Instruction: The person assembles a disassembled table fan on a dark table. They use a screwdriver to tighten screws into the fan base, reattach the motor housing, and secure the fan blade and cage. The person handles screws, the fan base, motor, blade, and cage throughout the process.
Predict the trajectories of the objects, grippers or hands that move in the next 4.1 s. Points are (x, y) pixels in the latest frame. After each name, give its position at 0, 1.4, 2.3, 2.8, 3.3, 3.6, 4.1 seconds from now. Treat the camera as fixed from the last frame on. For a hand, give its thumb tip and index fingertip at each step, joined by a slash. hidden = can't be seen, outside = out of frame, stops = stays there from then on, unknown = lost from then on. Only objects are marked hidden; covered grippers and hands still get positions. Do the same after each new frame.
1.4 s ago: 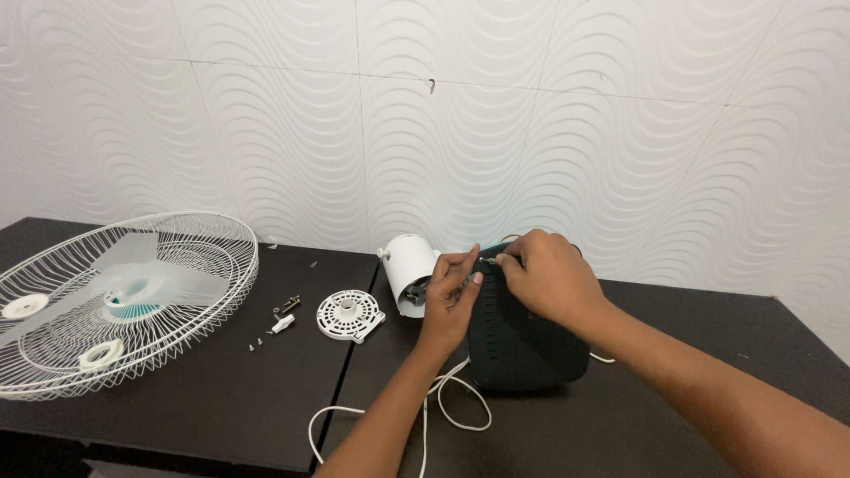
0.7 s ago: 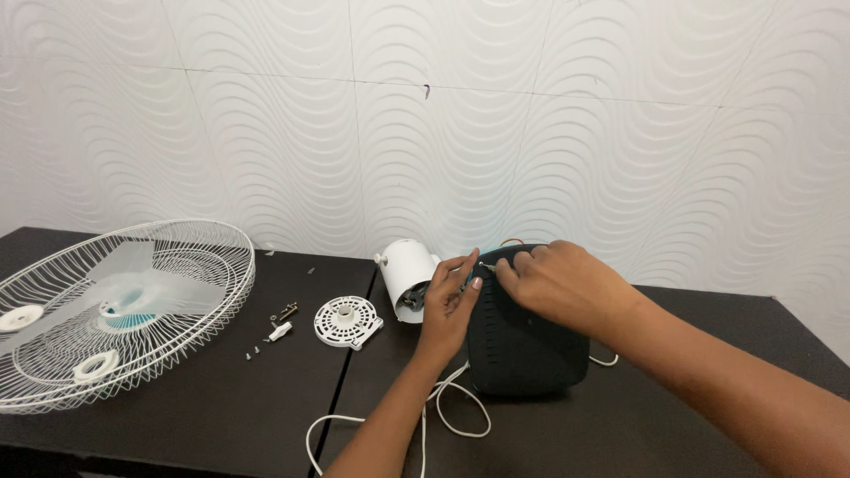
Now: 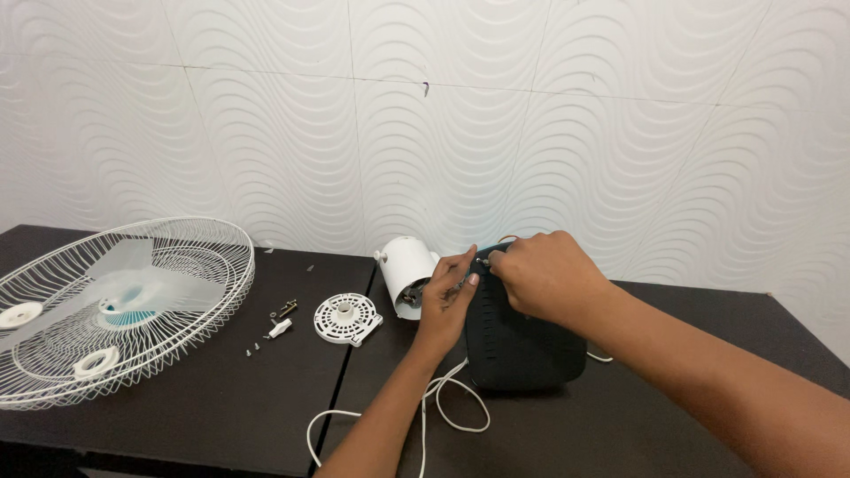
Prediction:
green-handled screwdriver: (489, 263) (512, 270) (520, 350) (411, 382) (414, 372) (416, 373) (516, 352)
black and teal fan base: (525, 332) (520, 323) (536, 313) stops
small silver screw: (256, 345) (256, 345) (256, 345) (262, 340) (267, 336) (334, 332) (477, 322)
left hand: (478, 276)/(478, 248) (478, 278)/(476, 245) (456, 266)/(459, 255) (303, 325)/(303, 307) (264, 340)/(262, 323) (271, 332)/(266, 312) (479, 317)/(472, 277)
right hand: (512, 273)/(516, 273) (504, 268)/(508, 270) (508, 351)/(510, 354) (413, 392)/(419, 387) (416, 382)/(424, 378) (415, 382)/(423, 377) (494, 336)/(502, 319)

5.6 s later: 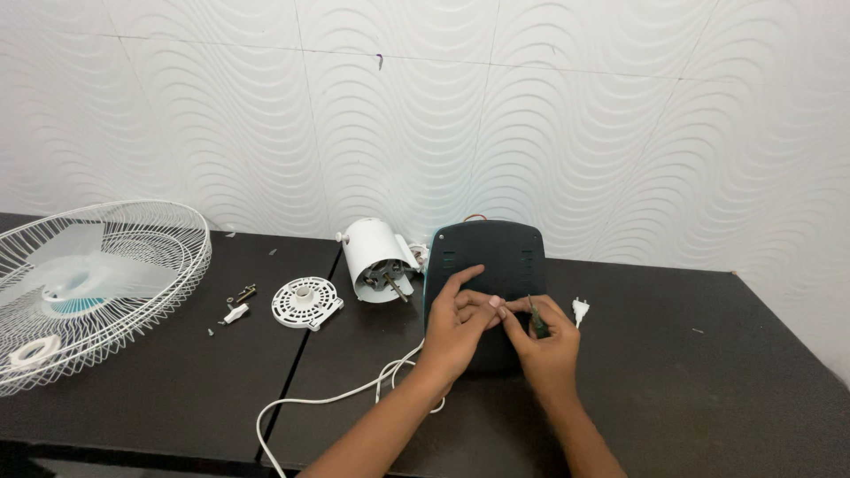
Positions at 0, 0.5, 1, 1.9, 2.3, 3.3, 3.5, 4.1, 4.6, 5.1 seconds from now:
green-handled screwdriver: (537, 320) (533, 328) (530, 337) (523, 344) (563, 274) (538, 237) (543, 241) (569, 264) (565, 268) (560, 260)
black and teal fan base: (486, 287) (495, 297) (487, 301) (471, 295) (483, 299) stops
small silver screw: (499, 304) (506, 311) (506, 322) (502, 321) (540, 257) hidden hidden (528, 241) stops
left hand: (496, 301)/(485, 269) (510, 241)/(515, 208) (511, 244)/(507, 220) (481, 232)/(476, 219) (501, 238)/(495, 222) (510, 243)/(503, 226) stops
right hand: (504, 311)/(507, 306) (510, 317)/(511, 312) (511, 323)/(512, 320) (506, 329)/(507, 321) (540, 263)/(542, 261) (529, 240)/(534, 238) (529, 239)/(537, 239) (565, 265)/(566, 254) (555, 270)/(554, 256) (549, 261)/(548, 248)

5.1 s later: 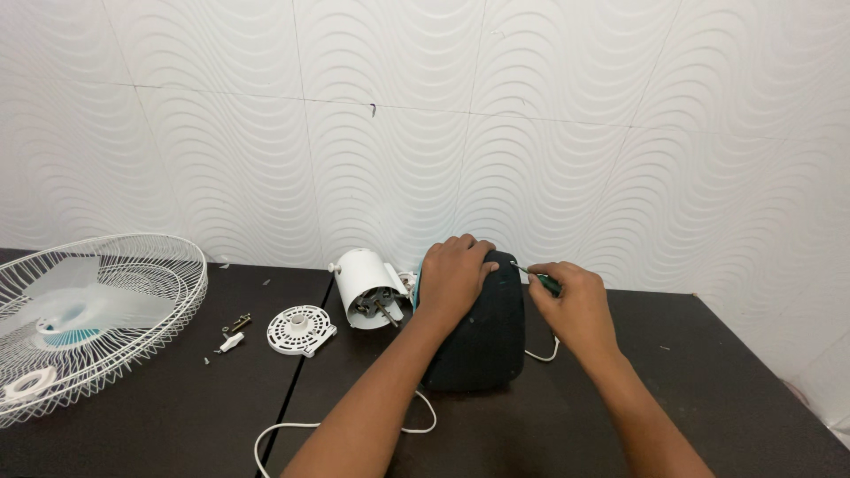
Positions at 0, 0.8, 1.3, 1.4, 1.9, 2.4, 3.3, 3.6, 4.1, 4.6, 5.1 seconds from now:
green-handled screwdriver: (543, 279) (542, 276) (530, 269) (530, 268) (524, 267) (525, 267) (525, 264) (538, 271) (525, 263) (526, 264) (537, 268)
right hand: (533, 280)/(532, 269) (530, 276)/(532, 268) (527, 281)/(535, 264) (538, 271)/(540, 266) (523, 271)/(548, 282) (526, 272)/(549, 276) (524, 264)/(547, 277) (535, 277)/(544, 264) (526, 264)/(554, 275) (527, 269)/(548, 273) (535, 273)/(543, 261)

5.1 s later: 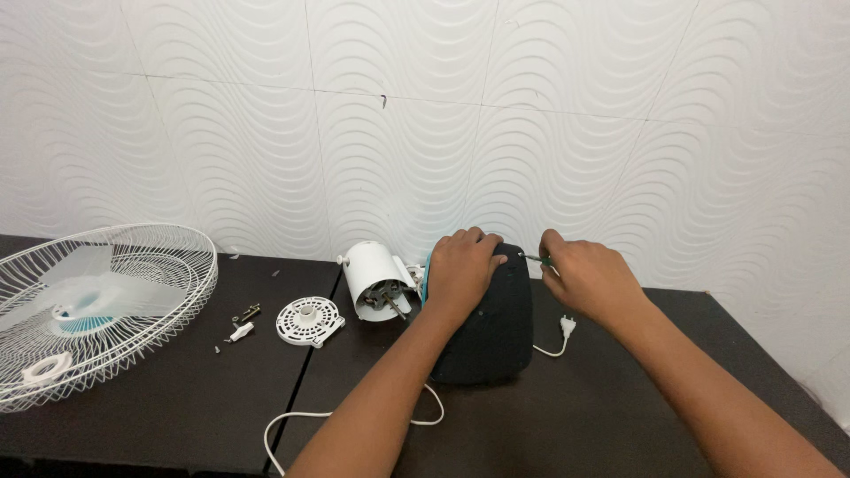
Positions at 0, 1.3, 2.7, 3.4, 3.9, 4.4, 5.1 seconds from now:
green-handled screwdriver: (545, 262) (541, 256) (536, 256) (536, 255) (536, 255) (529, 253) (550, 248)
right hand: (543, 266)/(551, 255) (540, 258)/(566, 266) (536, 261)/(560, 258) (539, 265)/(554, 257) (543, 261)/(553, 248) (520, 254)/(557, 261) (549, 253)/(563, 246)

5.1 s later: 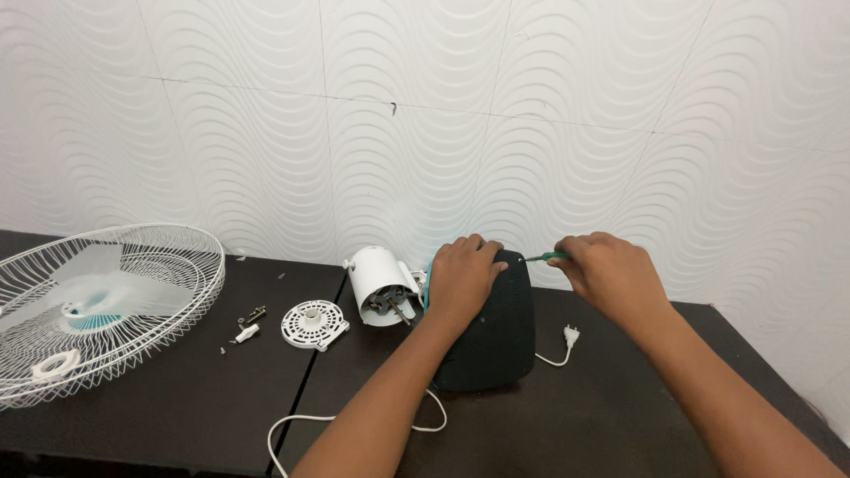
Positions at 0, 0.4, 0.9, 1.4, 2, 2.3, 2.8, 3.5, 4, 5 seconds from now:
green-handled screwdriver: (552, 256) (534, 257) (534, 260) (560, 265) (548, 270) (534, 268) stops
right hand: (551, 261)/(565, 255) (541, 260)/(551, 261) (532, 248)/(566, 271) (559, 273)/(562, 260) (550, 282)/(555, 267) (548, 281)/(548, 270) (532, 262)/(549, 272) (547, 270)/(547, 265) (533, 269)/(545, 274) (535, 267)/(546, 277)

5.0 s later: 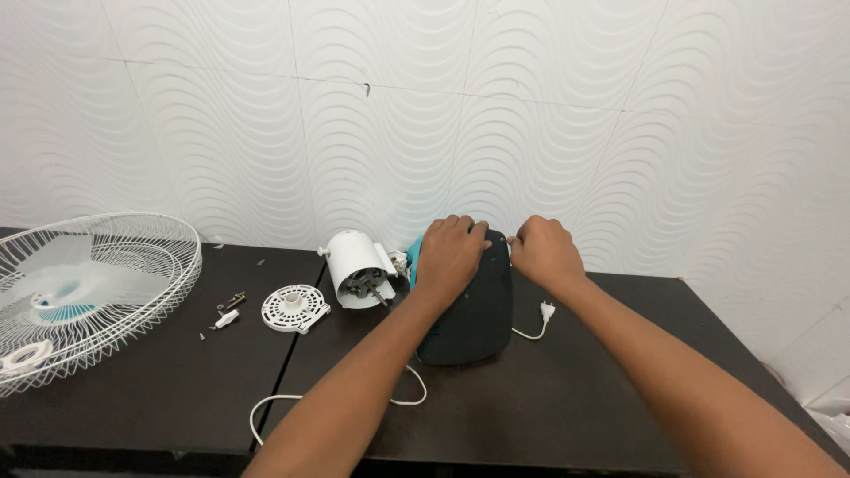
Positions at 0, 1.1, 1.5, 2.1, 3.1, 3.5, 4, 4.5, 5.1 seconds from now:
green-handled screwdriver: (511, 240) (511, 239) (524, 259) (428, 344) (415, 354) (418, 346) (459, 347) (495, 360) (515, 349)
small silver screw: (202, 336) (202, 336) (202, 336) (202, 336) hidden hidden hidden (457, 351) (480, 335)
left hand: (488, 245)/(483, 226) (475, 244)/(477, 221) (473, 244)/(476, 220) (319, 296)/(314, 274) (218, 333)/(228, 318) (215, 333)/(223, 319) (373, 350)/(371, 321) (451, 352)/(430, 301) (447, 317)/(426, 300)
right hand: (512, 240)/(524, 250) (508, 238)/(514, 245) (513, 250)/(516, 252) (417, 346)/(422, 341) (408, 361)/(412, 355) (411, 354)/(414, 348) (438, 346)/(441, 336) (461, 359)/(461, 344) (483, 342)/(484, 336)

